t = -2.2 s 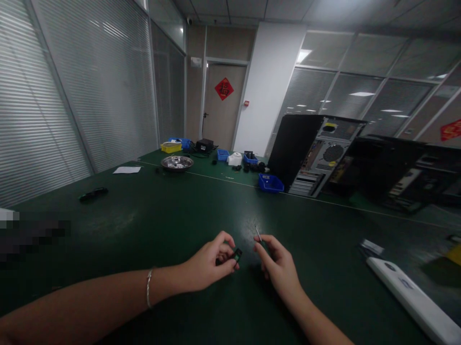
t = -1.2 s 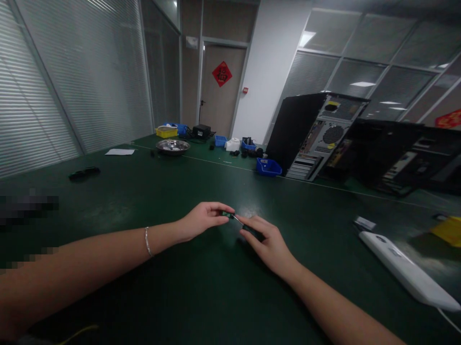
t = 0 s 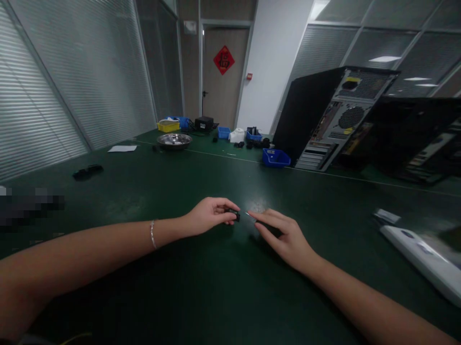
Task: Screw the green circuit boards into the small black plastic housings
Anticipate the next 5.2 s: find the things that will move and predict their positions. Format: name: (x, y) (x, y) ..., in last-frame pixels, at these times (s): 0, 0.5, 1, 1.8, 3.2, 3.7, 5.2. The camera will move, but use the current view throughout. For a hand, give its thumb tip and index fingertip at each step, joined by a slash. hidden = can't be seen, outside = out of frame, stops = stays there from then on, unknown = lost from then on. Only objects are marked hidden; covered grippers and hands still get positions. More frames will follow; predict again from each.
left hand: (237, 219)/(241, 212) (237, 220)/(242, 212) (237, 223)/(243, 214) (241, 222)/(245, 212) (243, 221)/(246, 206) (241, 225)/(250, 208) (240, 218)/(248, 214)

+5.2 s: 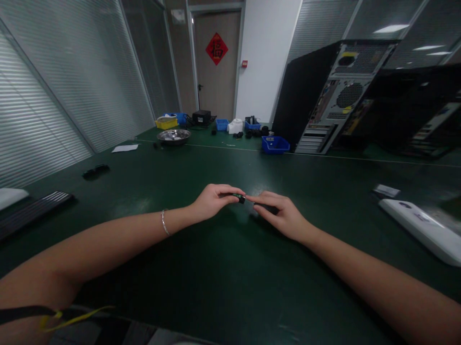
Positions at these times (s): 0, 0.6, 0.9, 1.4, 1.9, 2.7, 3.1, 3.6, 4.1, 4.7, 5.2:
small black plastic housing: (240, 198) (240, 199) (237, 206) (238, 219) (236, 215) (242, 205) (242, 206) (244, 201) (179, 151) (234, 191) (234, 196)
small green circuit board: hidden hidden hidden (247, 215) (248, 215) (247, 203) (246, 204) hidden hidden (232, 192) (231, 195)
left hand: (239, 200)/(247, 196) (239, 200)/(247, 196) (238, 204)/(246, 206) (243, 215)/(251, 214) (244, 229)/(243, 213) (246, 223)/(247, 201) (247, 223)/(247, 202) (248, 208)/(250, 200) (182, 146)/(186, 147) (240, 194)/(245, 194) (236, 203)/(242, 195)
right hand: (256, 208)/(244, 196) (256, 208)/(243, 198) (260, 204)/(248, 192) (259, 203)/(250, 196) (249, 221)/(250, 210) (249, 209)/(254, 201) (248, 211)/(250, 204) (248, 212)/(247, 209) (254, 213)/(245, 207) (253, 204)/(246, 193) (252, 207)/(241, 198)

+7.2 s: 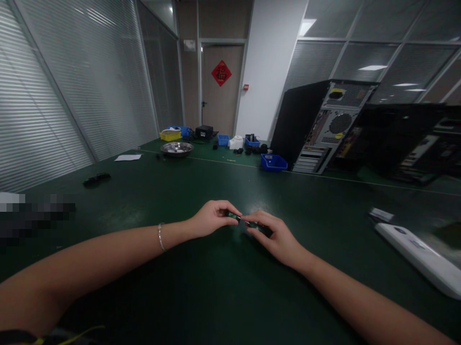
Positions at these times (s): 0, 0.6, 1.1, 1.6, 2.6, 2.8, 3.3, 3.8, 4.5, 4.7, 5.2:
left hand: (239, 225)/(243, 217) (241, 225)/(243, 217) (241, 224)/(245, 216) (240, 221)/(245, 213) (240, 226)/(241, 204) (240, 222)/(240, 204) (240, 222)/(249, 204) (239, 217)/(246, 210) (238, 218)/(247, 215) stops

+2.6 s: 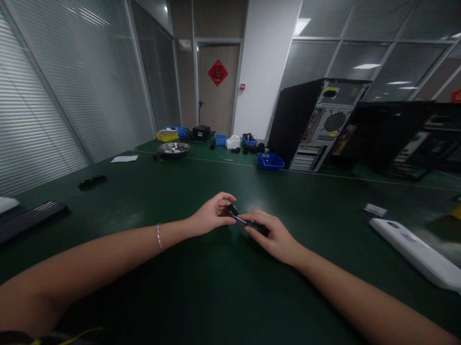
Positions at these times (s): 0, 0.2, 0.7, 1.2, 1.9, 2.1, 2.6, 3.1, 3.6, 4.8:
small black plastic housing: (233, 210) (233, 208) (235, 208) (233, 210) (235, 213) (235, 214) (235, 213) (237, 245) (235, 238) (239, 222)
small green circuit board: (231, 212) (232, 210) (234, 210) (232, 209) (233, 212) (234, 213) (238, 220) (242, 227) (247, 235) (244, 222)
left hand: (236, 224)/(237, 203) (237, 221)/(237, 203) (237, 221)/(246, 203) (236, 216)/(243, 208) (235, 217)/(243, 213) (235, 218)/(244, 213) (235, 215)/(243, 214) (241, 241)/(254, 244) (246, 263)/(239, 234) (243, 239)/(243, 218)
right hand: (247, 230)/(236, 218) (247, 229)/(236, 217) (249, 225)/(237, 213) (250, 225)/(239, 213) (248, 226)/(238, 214) (249, 226)/(238, 214) (251, 221)/(241, 209) (251, 222)/(242, 210) (252, 230)/(245, 224) (246, 228)/(247, 221)

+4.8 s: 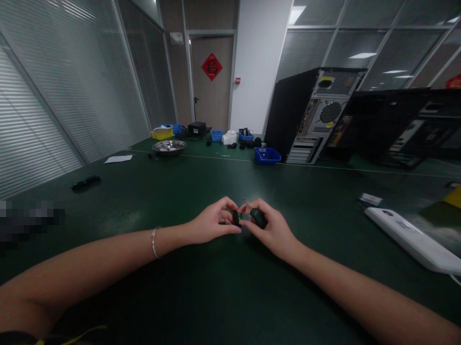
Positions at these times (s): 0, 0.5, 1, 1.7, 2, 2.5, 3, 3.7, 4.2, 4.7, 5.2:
small black plastic housing: (236, 218) (236, 215) (234, 205) (183, 170) (228, 192) (234, 203) (232, 204) (234, 205) (232, 207) stops
small green circuit board: (241, 217) (238, 215) hidden hidden hidden hidden (230, 202) (232, 204) stops
left hand: (240, 233)/(239, 213) (241, 230)/(238, 210) (236, 207)/(240, 201) (184, 162)/(187, 163) (229, 193)/(232, 192) (237, 204)/(240, 204) (237, 207)/(241, 206) (237, 211)/(240, 205) (234, 211)/(237, 207) stops
right hand: (242, 223)/(244, 216) (243, 223)/(245, 220) (245, 222)/(244, 221) (249, 218)/(246, 217) (253, 212)/(250, 208) (254, 212)/(251, 212) (251, 214)/(248, 214) (249, 211)/(246, 206) (247, 218)/(237, 210) stops

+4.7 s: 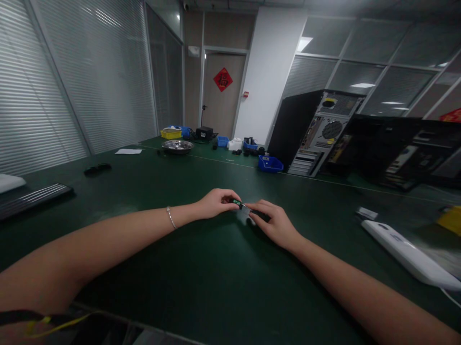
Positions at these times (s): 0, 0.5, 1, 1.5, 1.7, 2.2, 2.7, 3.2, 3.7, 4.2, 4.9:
small green-handled screwdriver: (257, 213) (257, 213) (257, 215) (252, 203) (251, 206) (252, 210) (252, 211) (252, 213) (253, 212) (253, 211) (249, 218)
right hand: (252, 215)/(243, 206) (252, 216)/(243, 206) (250, 217)/(243, 209) (244, 208)/(241, 203) (244, 210)/(241, 205) (245, 215)/(240, 208) (245, 215)/(241, 208) (244, 216)/(240, 210) (245, 215)/(241, 210) (245, 214)/(242, 208) (243, 221)/(234, 212)

